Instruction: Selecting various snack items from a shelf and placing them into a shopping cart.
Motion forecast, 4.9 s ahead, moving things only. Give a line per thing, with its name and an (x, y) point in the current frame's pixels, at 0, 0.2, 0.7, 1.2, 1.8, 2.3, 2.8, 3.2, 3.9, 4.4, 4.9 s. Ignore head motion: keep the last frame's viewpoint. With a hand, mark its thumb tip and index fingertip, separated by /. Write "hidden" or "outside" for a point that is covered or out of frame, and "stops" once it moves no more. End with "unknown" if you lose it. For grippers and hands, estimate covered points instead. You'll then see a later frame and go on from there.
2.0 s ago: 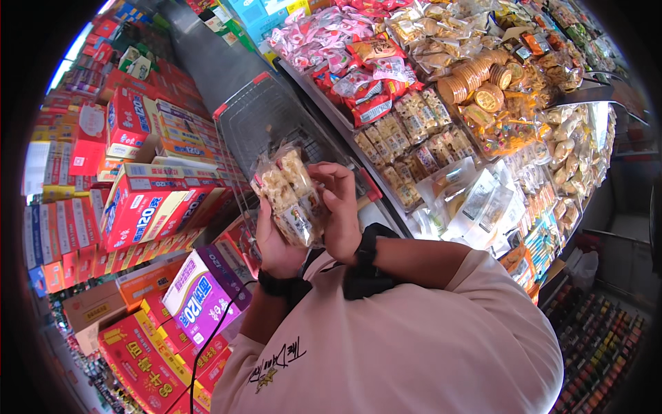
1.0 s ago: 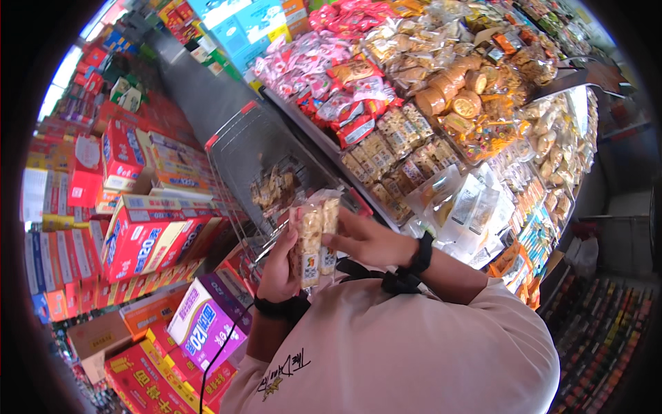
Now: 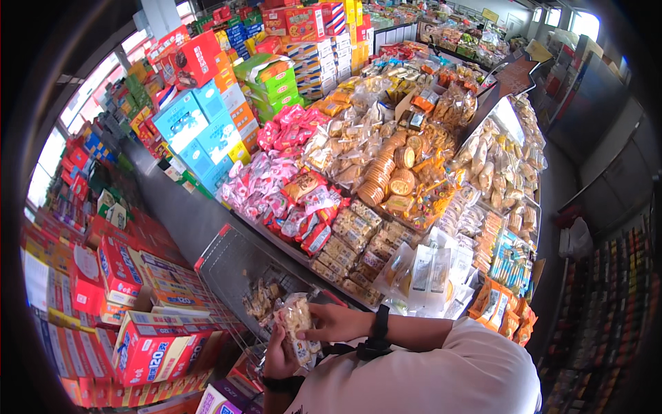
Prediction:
clear-wrapped nougat snack bar: (293, 333) (298, 324) (293, 317) (297, 313) (270, 327) (258, 332) (260, 333) (273, 339) (261, 326) hidden hidden
clear-wrapped nougat snack bar: (305, 325) (310, 314) (309, 307) (312, 304) (312, 289) (295, 288) (290, 303) (289, 311) hidden hidden hidden
left hand: (279, 324)/(288, 307) (283, 313)/(294, 297) (277, 306)/(292, 295) (291, 313)/(300, 302) (256, 326)/(261, 308) (254, 338)/(246, 317) (260, 339)/(250, 318) (261, 338)/(267, 324) (249, 324)/(257, 319) (254, 326)/(256, 325) (253, 350)/(254, 347)
right hand: (303, 332)/(307, 320) (309, 323)/(306, 307) (301, 327)/(294, 300) (304, 325)/(301, 291) (306, 287)/(300, 267) (294, 286)/(288, 264) (288, 308)/(278, 284) (288, 317)/(275, 288) (304, 334)/(301, 319) (342, 264)/(345, 249) (351, 233)/(351, 207)

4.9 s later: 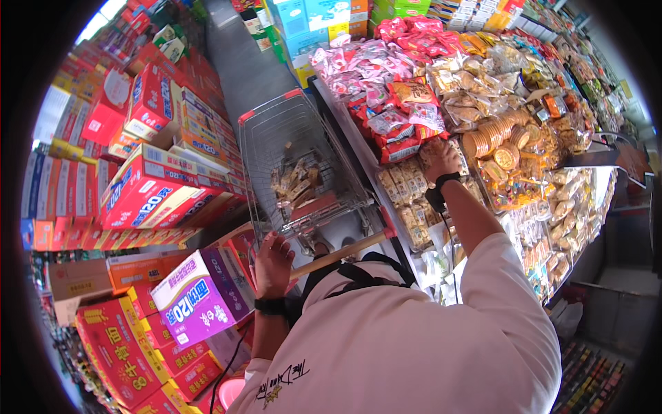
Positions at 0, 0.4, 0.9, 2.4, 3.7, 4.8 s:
nougat snack bar with green label: hidden hidden (371, 211) (377, 294) (432, 370) (444, 357)
nougat snack bar with green label: hidden hidden (394, 219) (388, 309) (437, 372) (449, 364)
left hand: (272, 234)/(274, 232) (291, 220)/(299, 214) (369, 213)/(374, 202) (391, 274)/(408, 283) (447, 367)/(451, 354) (453, 343)/(459, 348)
right hand: (427, 165)/(441, 142) (437, 171)/(459, 150) (385, 242)/(387, 210) (406, 309)/(409, 297) (426, 386)/(439, 364) (437, 375)/(448, 358)

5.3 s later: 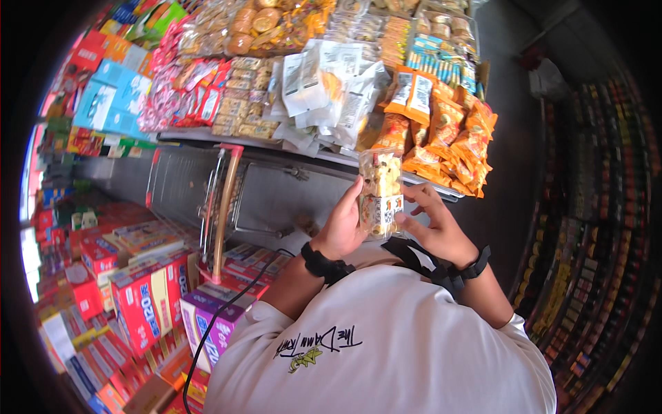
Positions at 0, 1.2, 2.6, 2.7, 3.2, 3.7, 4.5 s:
nougat snack bar with green label: (384, 195) (241, 189) (174, 193) (180, 191) (203, 190) (166, 214) (162, 215)
nougat snack bar with green label: (369, 190) (248, 181) (219, 158) (223, 158) (246, 155) (184, 175) (176, 193)
left hand: (357, 174)/(392, 169) (219, 180)/(242, 166) (170, 200)/(167, 184) (176, 199)/(172, 183) (200, 197)/(193, 183) (163, 218)/(159, 208) (150, 222)/(163, 211)
right hand: (400, 218)/(400, 189) (253, 198)/(258, 188) (224, 172)/(224, 161) (230, 172)/(228, 159) (255, 174)/(248, 157) (189, 189)/(192, 173) (166, 186)/(171, 172)

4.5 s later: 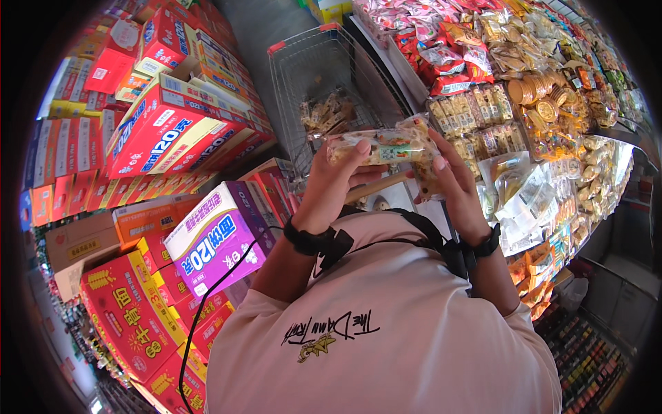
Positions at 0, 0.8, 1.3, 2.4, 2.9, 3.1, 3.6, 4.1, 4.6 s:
nougat snack bar with green label: (378, 147) (416, 186) (378, 179) (399, 102) (395, 151) (395, 187) (395, 186) (350, 146) (321, 119)
nougat snack bar with green label: (424, 160) (451, 195) (449, 163) (423, 102) (481, 146) (470, 162) (429, 161) (369, 134) (339, 112)
left hand: (363, 137)/(371, 135) (409, 183)/(403, 165) (370, 178)/(374, 159) (384, 88)/(406, 80) (398, 137)/(398, 116) (389, 162)/(401, 152) (377, 170)/(395, 154) (334, 131)/(356, 119) (309, 106)/(326, 102)
right hand: (439, 155)/(432, 129) (455, 204)/(459, 165) (451, 183)/(452, 166) (423, 137)/(422, 104) (491, 176)/(481, 151) (494, 189)/(472, 166) (448, 189)/(437, 161) (387, 168)/(381, 136) (329, 116)/(332, 108)

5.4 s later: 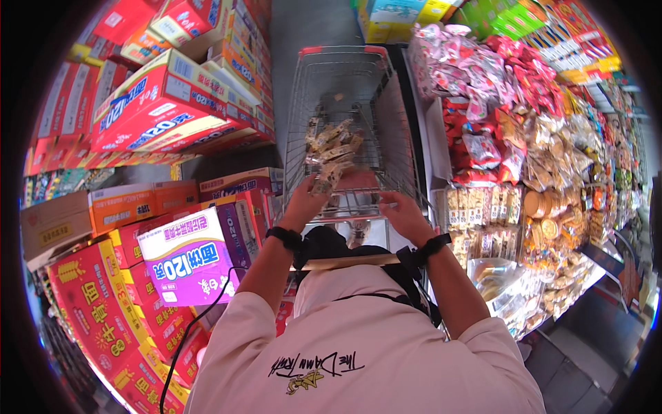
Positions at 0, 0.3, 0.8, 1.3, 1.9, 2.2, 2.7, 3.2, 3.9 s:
pink snack bar with purple lettering: hidden hidden hidden hidden hidden (480, 250) (429, 244) (384, 262) (358, 255)
pale snack bar with raisins: hidden hidden hidden hidden hidden (497, 240) (449, 267) (434, 269) (406, 272)
left hand: (328, 190)/(319, 173) (318, 177)/(315, 167) (347, 196)/(346, 189) (334, 228)/(333, 221) (391, 213)/(389, 204) (448, 265)/(456, 222) (428, 281)/(443, 239) (391, 299)/(416, 248) (355, 257)/(378, 239)
right hand: (384, 204)/(384, 193) (430, 231)/(429, 217) (510, 211)/(510, 204) (473, 239)/(491, 207) (499, 218)/(510, 197) (487, 241)/(505, 209) (444, 286)/(458, 236) (437, 281)/(441, 241) (397, 285)/(424, 247)

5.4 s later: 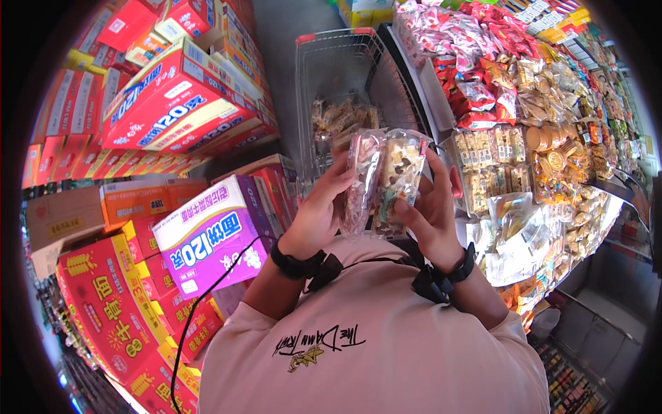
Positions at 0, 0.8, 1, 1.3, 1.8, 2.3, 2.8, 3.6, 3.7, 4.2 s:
pink snack bar with purple lettering: (361, 183) (377, 179) (360, 184) (356, 191) (363, 178) (348, 178) (339, 202) (368, 188) (372, 188) (344, 148)
pale snack bar with raisins: (399, 184) (421, 183) (404, 190) (404, 193) (415, 176) (394, 174) (377, 195) (395, 181) (388, 186) hidden
left hand: (349, 165)/(369, 143) (358, 159)/(394, 140) (344, 159)/(378, 156) (341, 167)/(378, 162) (358, 180)/(359, 141) (347, 185)/(337, 143) (332, 203)/(331, 161) (357, 181)/(377, 176) (360, 178)/(381, 175) (343, 134)/(356, 135)
right hand: (401, 198)/(423, 145) (416, 211)/(440, 145) (397, 224)/(419, 157) (387, 236)/(417, 163) (406, 210)/(427, 151) (391, 211)/(413, 151) (384, 213)/(388, 161) (385, 202)/(402, 169) (383, 208)/(397, 176) (406, 214)/(407, 195)

